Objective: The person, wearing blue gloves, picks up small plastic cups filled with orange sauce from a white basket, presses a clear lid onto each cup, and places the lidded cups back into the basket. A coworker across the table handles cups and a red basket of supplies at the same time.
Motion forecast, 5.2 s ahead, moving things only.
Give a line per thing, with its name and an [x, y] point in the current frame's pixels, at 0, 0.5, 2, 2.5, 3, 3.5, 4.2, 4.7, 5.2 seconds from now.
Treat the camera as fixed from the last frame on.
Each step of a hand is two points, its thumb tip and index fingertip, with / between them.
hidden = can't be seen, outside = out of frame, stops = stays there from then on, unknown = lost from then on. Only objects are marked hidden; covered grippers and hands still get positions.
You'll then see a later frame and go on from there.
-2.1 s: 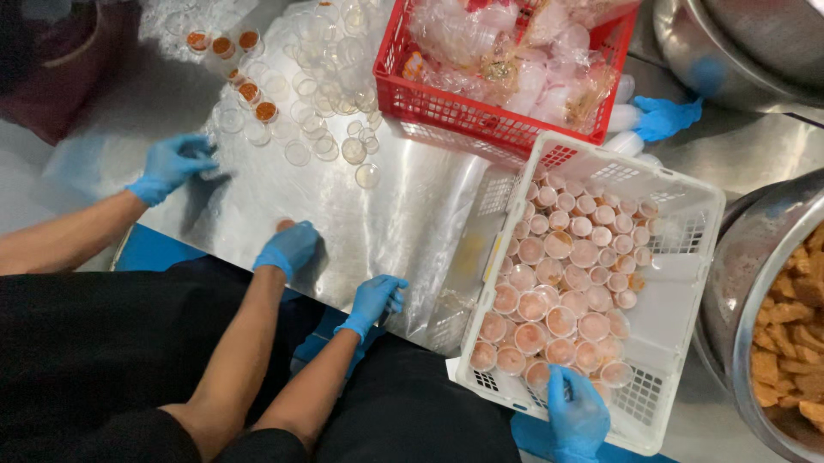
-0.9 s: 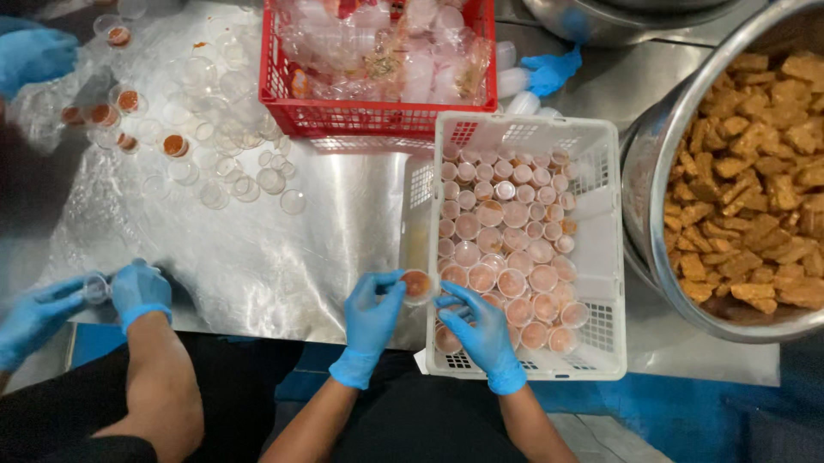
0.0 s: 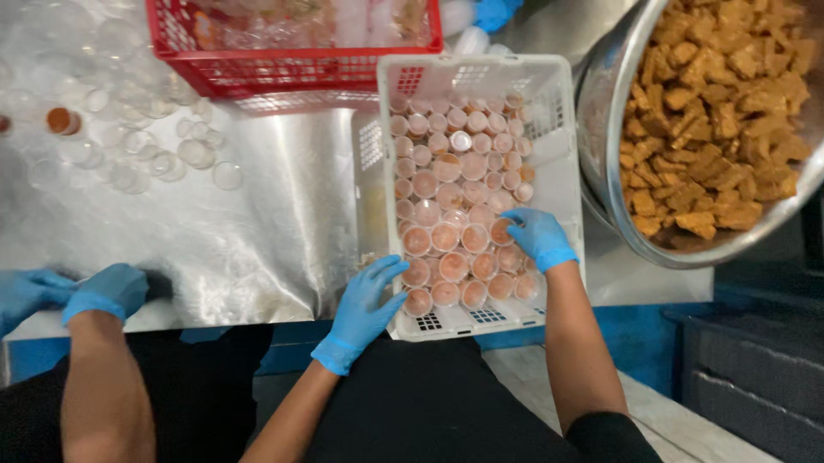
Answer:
lidded cup of orange sauce: hidden hidden [431, 256] [528, 231] stops
lidded cup of orange sauce: hidden hidden [269, 244] [269, 244] [269, 244] [277, 243] [428, 216] [416, 205] [413, 206]
lidded cup of orange sauce: hidden hidden hidden hidden hidden hidden hidden [287, 228] [310, 223]
left hand: [405, 297]/[403, 266] [337, 260]/[338, 246] [412, 264]/[410, 253] [435, 280]/[437, 262] [317, 267]/[318, 255] [272, 235]/[264, 233] [396, 249]/[383, 223] [330, 280]/[324, 268] [306, 218]/[297, 214]
right hand: [507, 228]/[505, 214] [514, 236]/[517, 224] [446, 262]/[450, 240] [535, 223]/[532, 219] [538, 223]/[531, 214] [462, 254]/[459, 244] [445, 215]/[441, 203] [422, 200]/[428, 189] [448, 201]/[450, 191]

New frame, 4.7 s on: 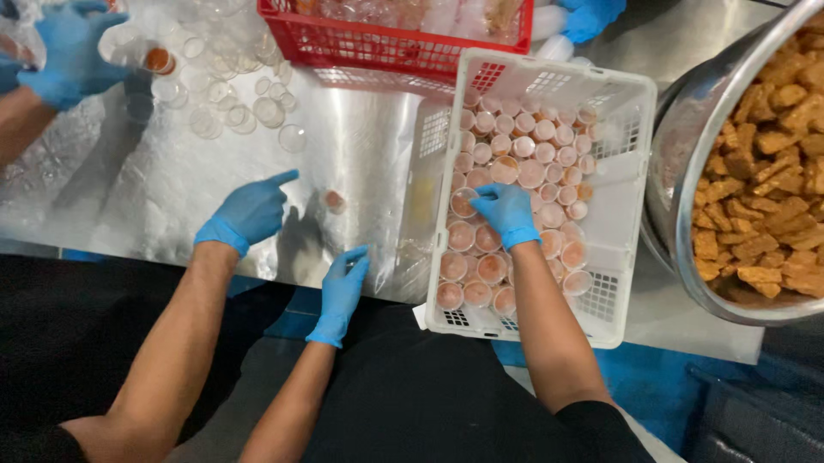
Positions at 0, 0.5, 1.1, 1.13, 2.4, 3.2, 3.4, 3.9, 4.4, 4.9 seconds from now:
lidded cup of orange sauce: [335, 201] [357, 200] hidden hidden [476, 280] [495, 278] [520, 282] [546, 300] hidden hidden
left hand: [364, 259]/[360, 247] [355, 194]/[346, 189] [373, 212]/[371, 209] [373, 213]/[372, 209] [449, 315]/[451, 291] [448, 298]/[449, 290] [453, 295]/[453, 292] [459, 283]/[459, 283] [439, 251]/[432, 250] [439, 258]/[431, 258]
right hand: [470, 199]/[477, 189] [499, 204]/[503, 195] [381, 216]/[381, 208] [381, 216]/[382, 210] [470, 293]/[471, 266] [486, 290]/[492, 262] [506, 293]/[517, 265] [525, 307]/[544, 281] [464, 307]/[465, 288] [464, 305]/[463, 297]

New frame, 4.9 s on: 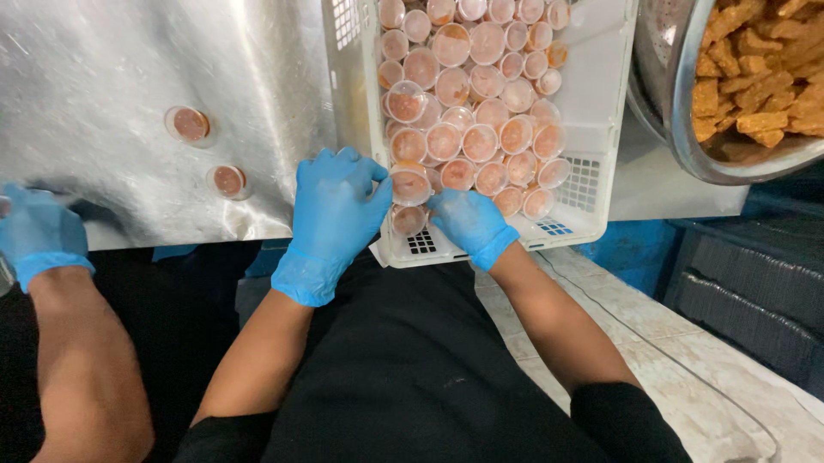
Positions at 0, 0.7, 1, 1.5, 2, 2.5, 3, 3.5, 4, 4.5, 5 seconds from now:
left hand: [388, 182]/[379, 184] [388, 183]/[378, 185] [384, 180]/[374, 180] [382, 183]/[371, 184] [422, 206]/[416, 203] [427, 206]/[422, 199] [308, 185]/[305, 162] [421, 221]/[421, 196] [420, 226]/[413, 188] [421, 223]/[409, 202] [443, 222]/[453, 178]
right hand: [434, 219]/[433, 211] [423, 212]/[429, 202] [450, 210]/[457, 207] [444, 205]/[452, 201] [471, 203]/[466, 192] [453, 201]/[456, 198] [462, 181]/[460, 164] [457, 146]/[456, 115] [489, 142]/[497, 111] [490, 161]/[502, 113] [526, 175]/[531, 154]

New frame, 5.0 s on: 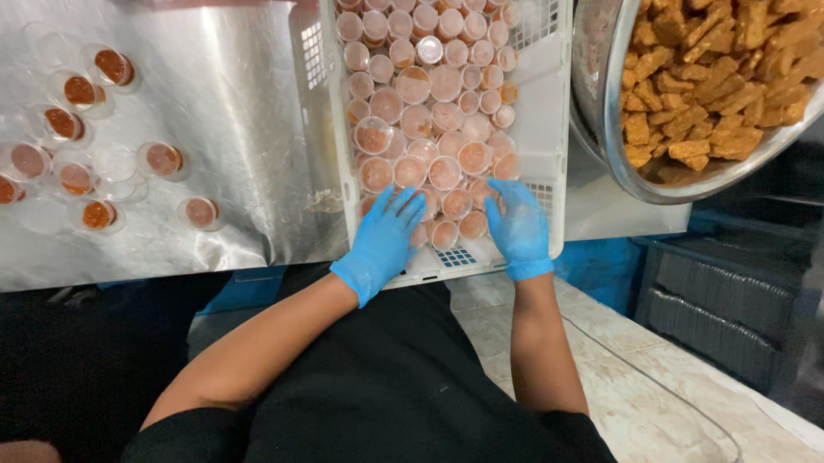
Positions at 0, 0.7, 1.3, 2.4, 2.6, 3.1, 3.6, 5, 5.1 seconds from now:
lidded cup of orange sauce: [201, 212] [201, 212] [201, 212] [201, 212] [201, 212] [201, 212] [201, 212] [232, 252] [241, 262]
left hand: [414, 246]/[422, 204] [415, 250]/[419, 202] [435, 244]/[448, 204] [448, 239]/[463, 204] [449, 236]/[463, 205] [469, 233]/[485, 202] [463, 237]/[477, 195] [252, 255]/[206, 231] [259, 265]/[216, 241]
right hand: [490, 199]/[493, 180] [459, 207]/[465, 192] [468, 205]/[482, 194] [501, 207]/[512, 193] [492, 213]/[495, 198] [537, 199]/[530, 185] [505, 168]/[500, 153] [239, 121]/[232, 105] [239, 126]/[232, 118]

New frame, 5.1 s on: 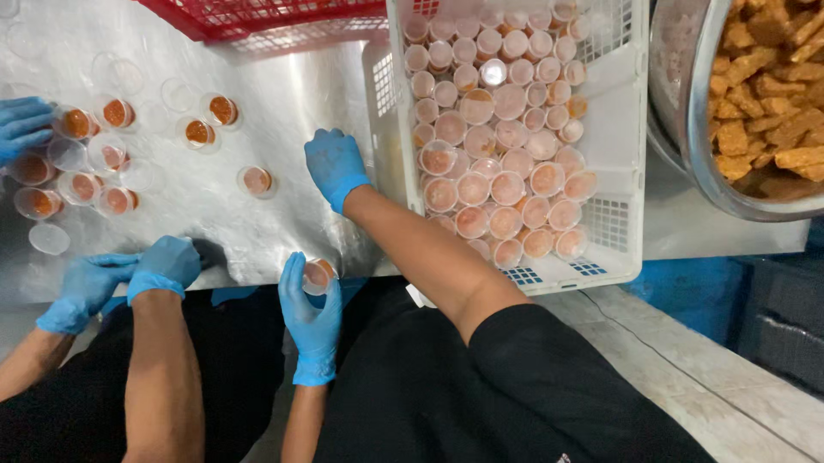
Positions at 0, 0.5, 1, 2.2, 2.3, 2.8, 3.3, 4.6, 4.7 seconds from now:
lidded cup of orange sauce: [257, 180] [257, 180] [257, 180] [257, 180] [257, 180] [257, 180] [262, 182] [523, 161] [563, 148]
lidded cup of orange sauce: [317, 275] [356, 225] [388, 205] [503, 154] stops
lidded cup of orange sauce: hidden [478, 144] [465, 156] stops
lidded cup of orange sauce: hidden hidden hidden [324, 236] [324, 242] [434, 199] [570, 146] hidden hidden
left hand: [332, 279]/[297, 257] [368, 239]/[345, 202] [402, 221]/[386, 175] [338, 248]/[315, 215] [329, 245]/[315, 215] [410, 231]/[424, 201] [296, 186]/[253, 166] [521, 185]/[535, 122] [547, 176]/[564, 104]
right hand: [317, 153]/[311, 147] [469, 158]/[477, 130] [477, 155]/[474, 133] [536, 129]/[538, 115] [551, 125]/[552, 110] [433, 226]/[418, 223] [580, 151]/[586, 132] [546, 172]/[538, 137] [572, 158]/[576, 124]

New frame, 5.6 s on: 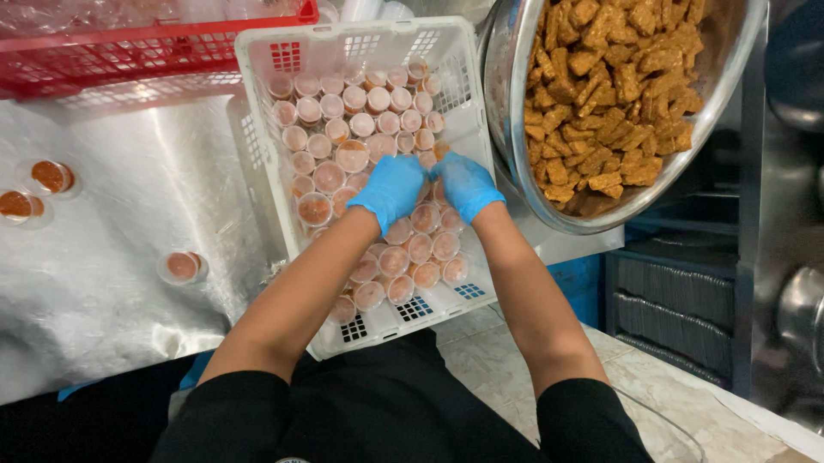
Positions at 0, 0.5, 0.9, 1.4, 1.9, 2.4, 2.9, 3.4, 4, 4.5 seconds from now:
lidded cup of orange sauce: [183, 266] [183, 266] [183, 266] [180, 260] [176, 253] [393, 160] [386, 170] stops
left hand: [412, 184]/[420, 177] [413, 199]/[423, 176] [417, 184]/[424, 163] [233, 240]/[202, 215] [205, 250]/[155, 220] [388, 173]/[403, 135] [391, 179]/[393, 151] [256, 263]/[254, 246] [233, 295]/[237, 285] [209, 303]/[222, 298]
right hand: [441, 177]/[430, 172] [442, 185]/[429, 175] [450, 179]/[436, 167] [419, 183]/[413, 160] [419, 190]/[419, 161] [446, 214]/[452, 188] [465, 236]/[472, 212] [422, 241]/[417, 223] [299, 316]/[285, 309] [290, 320]/[283, 315]

